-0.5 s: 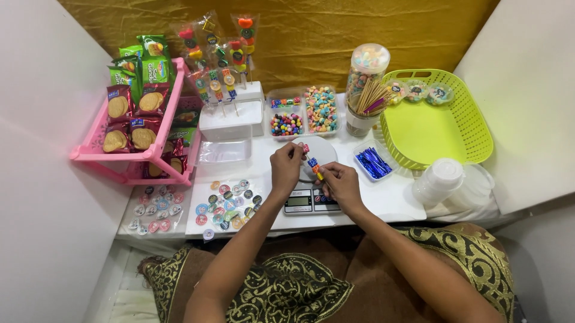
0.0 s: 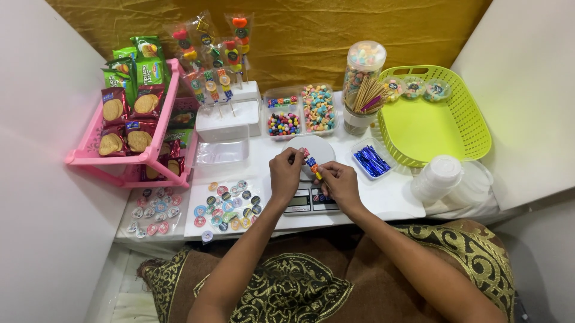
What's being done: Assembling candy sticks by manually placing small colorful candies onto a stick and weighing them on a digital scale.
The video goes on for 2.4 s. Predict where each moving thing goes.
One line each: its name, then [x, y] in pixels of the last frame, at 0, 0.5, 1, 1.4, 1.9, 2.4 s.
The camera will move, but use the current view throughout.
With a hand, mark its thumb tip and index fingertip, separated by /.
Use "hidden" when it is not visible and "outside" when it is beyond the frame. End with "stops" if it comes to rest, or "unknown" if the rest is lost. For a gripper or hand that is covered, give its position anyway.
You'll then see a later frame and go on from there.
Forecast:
left hand: [301, 148]/[306, 158] [306, 152]/[307, 162] [302, 153]/[300, 165] [305, 166]/[307, 152] stops

